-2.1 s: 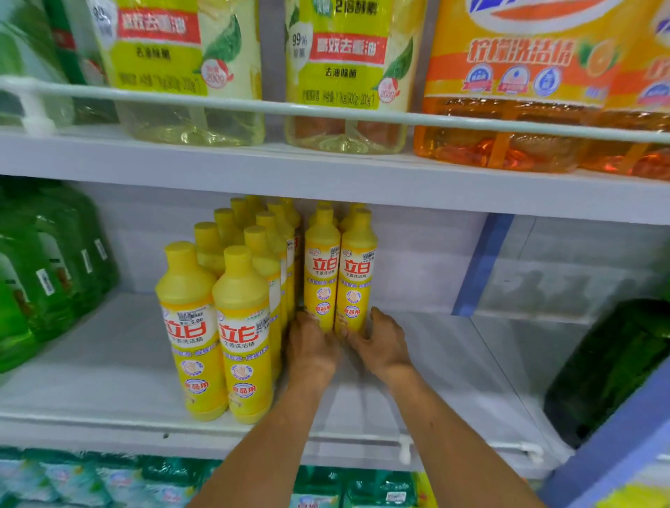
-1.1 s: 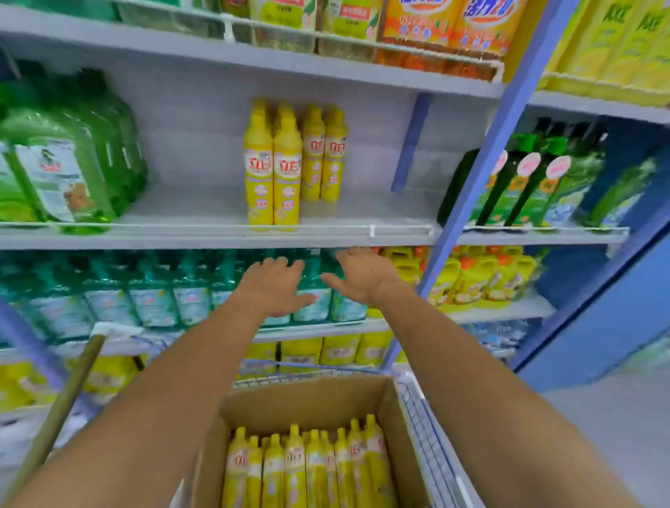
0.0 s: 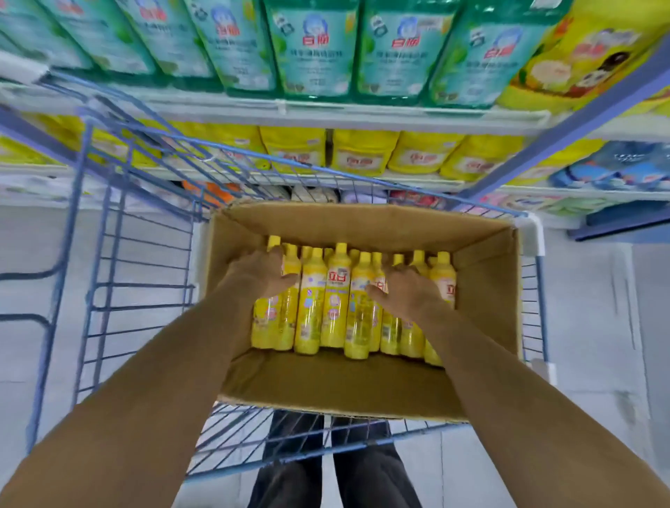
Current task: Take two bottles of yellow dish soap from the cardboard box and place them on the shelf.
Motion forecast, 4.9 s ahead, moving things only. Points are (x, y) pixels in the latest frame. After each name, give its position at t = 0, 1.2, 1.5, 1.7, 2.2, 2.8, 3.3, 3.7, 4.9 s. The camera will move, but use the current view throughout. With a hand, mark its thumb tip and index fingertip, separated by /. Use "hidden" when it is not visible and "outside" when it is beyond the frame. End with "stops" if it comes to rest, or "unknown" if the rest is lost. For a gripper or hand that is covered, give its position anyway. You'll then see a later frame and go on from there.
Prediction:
yellow dish soap bottle: (267, 304) (281, 302) (284, 300) (303, 294) hidden hidden hidden hidden hidden
yellow dish soap bottle: (360, 307) (360, 311) (359, 310) (362, 294) (492, 84) hidden hidden hidden hidden
left hand: (300, 273)/(275, 255) (309, 263)/(297, 270) (313, 258)/(304, 266) (326, 244)/(325, 248) outside unknown
right hand: (368, 284)/(388, 268) (352, 287)/(371, 276) (348, 293)/(365, 285) (351, 278)/(370, 269) outside unknown

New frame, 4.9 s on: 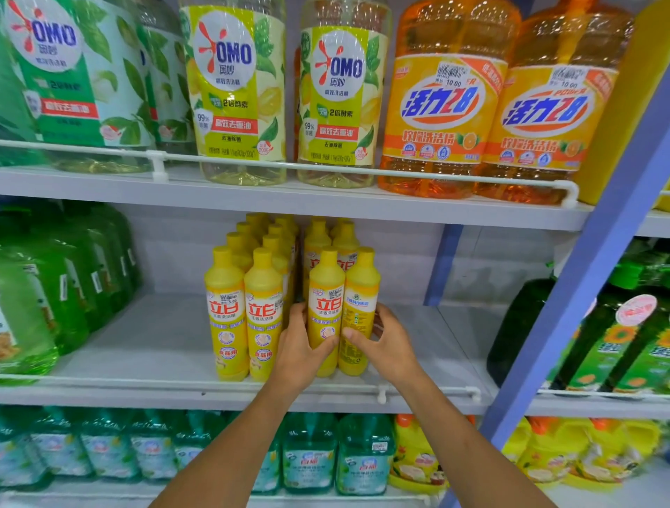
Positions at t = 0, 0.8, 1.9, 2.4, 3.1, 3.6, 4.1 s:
yellow dish soap bottle: (326, 311) (321, 305) (319, 288) (316, 282) (316, 278) stops
yellow dish soap bottle: (359, 312) (354, 308) (348, 291) (344, 285) (345, 282) stops
left hand: (340, 336)/(313, 303) (331, 339)/(315, 312) (322, 321)/(307, 310) (320, 313)/(304, 306) (321, 307)/(305, 310) stops
right hand: (343, 331)/(357, 307) (336, 341)/(354, 316) (330, 333)/(353, 326) (326, 326)/(348, 318) (330, 321)/(352, 313) stops

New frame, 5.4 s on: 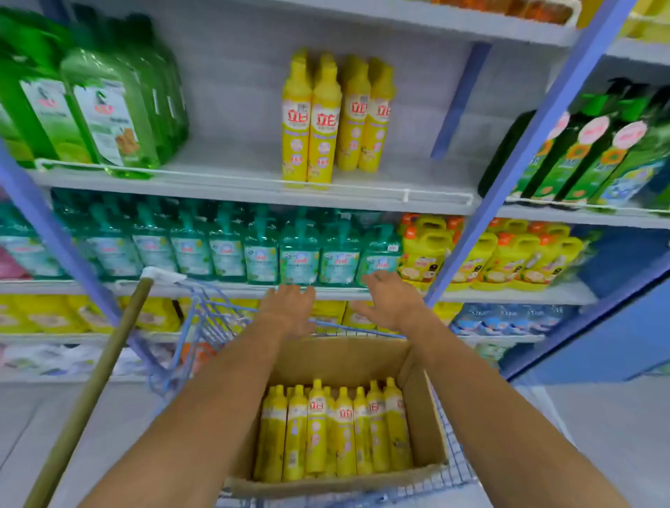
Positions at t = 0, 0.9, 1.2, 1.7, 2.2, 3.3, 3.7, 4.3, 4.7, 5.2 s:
yellow dish soap bottle: (274, 435) (274, 435) (275, 431) (277, 431) (284, 410) (371, 127) (391, 108) (380, 118) stops
yellow dish soap bottle: (316, 427) (316, 427) (316, 428) (317, 435) (313, 425) (401, 146) (412, 122) (398, 128) stops
left hand: (315, 322)/(308, 287) (289, 405)/(275, 398) (287, 412)/(273, 403) (289, 414)/(276, 403) (300, 406)/(291, 388) (382, 121)/(366, 84) (394, 106)/(376, 81) (387, 120)/(365, 95) (387, 123)/(367, 108) (380, 134)/(362, 119)
right hand: (350, 299)/(366, 276) (319, 399)/(332, 391) (311, 404)/(323, 392) (308, 408)/(318, 401) (306, 415)/(314, 398) (398, 122)/(402, 104) (404, 105)/(408, 89) (390, 117)/(397, 102) stops

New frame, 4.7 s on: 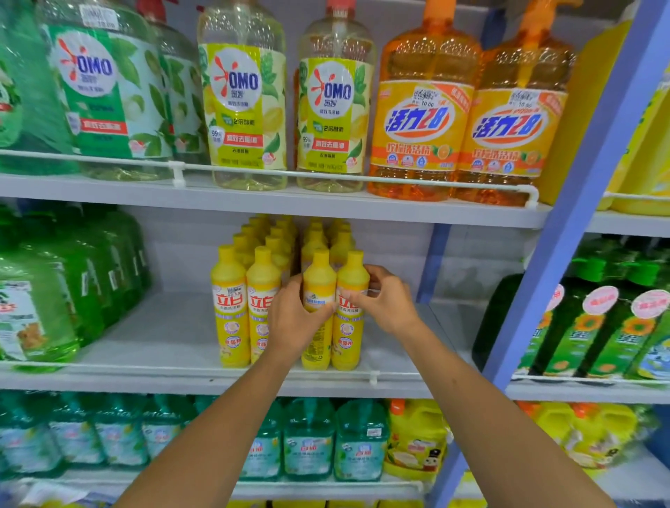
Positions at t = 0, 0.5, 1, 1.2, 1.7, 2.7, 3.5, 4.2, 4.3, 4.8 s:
yellow dish soap bottle: (318, 310) (319, 309) (319, 310) (319, 309) (319, 309) (319, 305) (317, 297) (311, 290) stops
yellow dish soap bottle: (350, 310) (350, 310) (350, 310) (349, 310) (350, 310) (350, 307) (347, 300) (341, 293) stops
left hand: (337, 301)/(316, 281) (332, 311)/(313, 290) (338, 318)/(310, 299) (330, 324)/(312, 305) (331, 331)/(317, 308) (335, 337)/(310, 325) (327, 332)/(310, 325) (320, 320)/(306, 319) stops
right hand: (342, 291)/(354, 270) (344, 291)/(356, 270) (344, 292)/(355, 272) (344, 292)/(355, 271) (344, 294)/(356, 274) (340, 329)/(352, 304) (332, 334)/(347, 326) (326, 330)/(341, 322) stops

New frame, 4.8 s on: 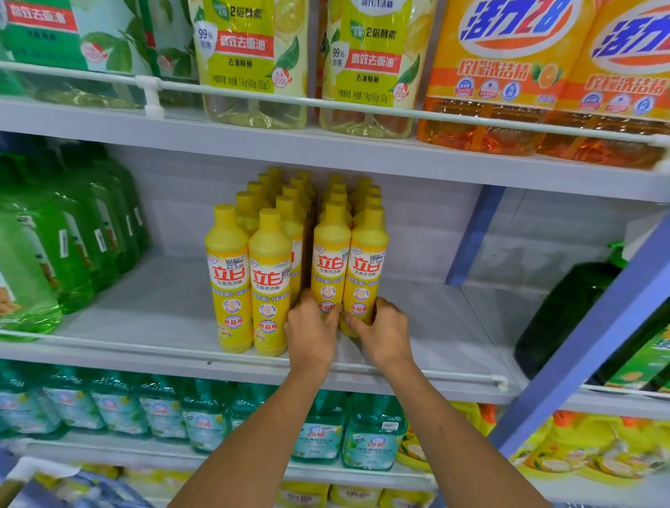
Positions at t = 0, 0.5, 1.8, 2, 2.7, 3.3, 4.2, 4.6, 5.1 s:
yellow dish soap bottle: (330, 264) (329, 267) (328, 303) stops
left hand: (338, 303)/(320, 301) (344, 310)/(318, 302) outside outside outside outside outside outside (290, 500)/(291, 397)
right hand: (343, 313)/(362, 306) (344, 316)/(364, 310) outside outside outside outside outside outside (314, 499)/(334, 451)

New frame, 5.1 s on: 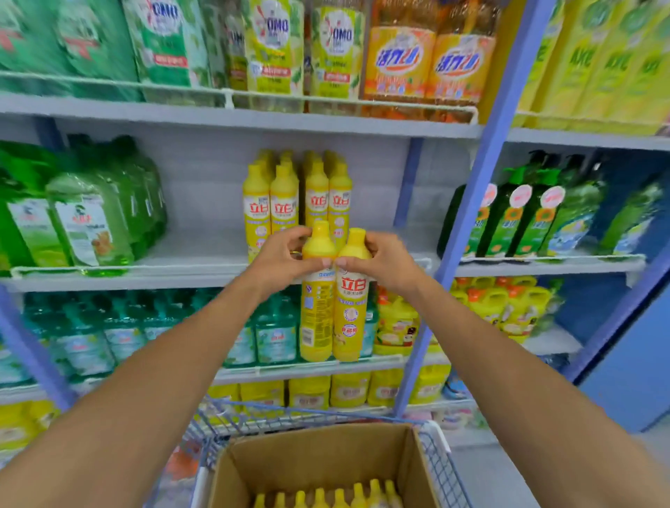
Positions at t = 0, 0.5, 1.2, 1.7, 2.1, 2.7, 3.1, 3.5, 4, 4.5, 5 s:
yellow dish soap bottle: (317, 293) (332, 211) (323, 202) (321, 209) (322, 210) (323, 211) (323, 210) (322, 213) stops
yellow dish soap bottle: (352, 295) (363, 210) (349, 199) (346, 207) (346, 209) (348, 208) (348, 206) (348, 207) (345, 210) stops
left hand: (329, 267)/(319, 238) (340, 189)/(329, 168) (338, 188)/(320, 172) (336, 196)/(315, 181) (331, 196)/(321, 186) (333, 199)/(314, 190) (331, 206)/(315, 192) (334, 223)/(315, 209) (331, 242)/(314, 235) (329, 245)/(311, 239) (329, 244)/(311, 243)
right hand: (338, 265)/(343, 253) (345, 187)/(353, 183) (332, 182)/(343, 179) (332, 200)/(341, 187) (338, 202)/(345, 186) (339, 200)/(347, 187) (342, 199)/(345, 186) (342, 204)/(348, 193) (338, 226)/(346, 211) (332, 241)/(343, 231) (330, 243)/(347, 236)

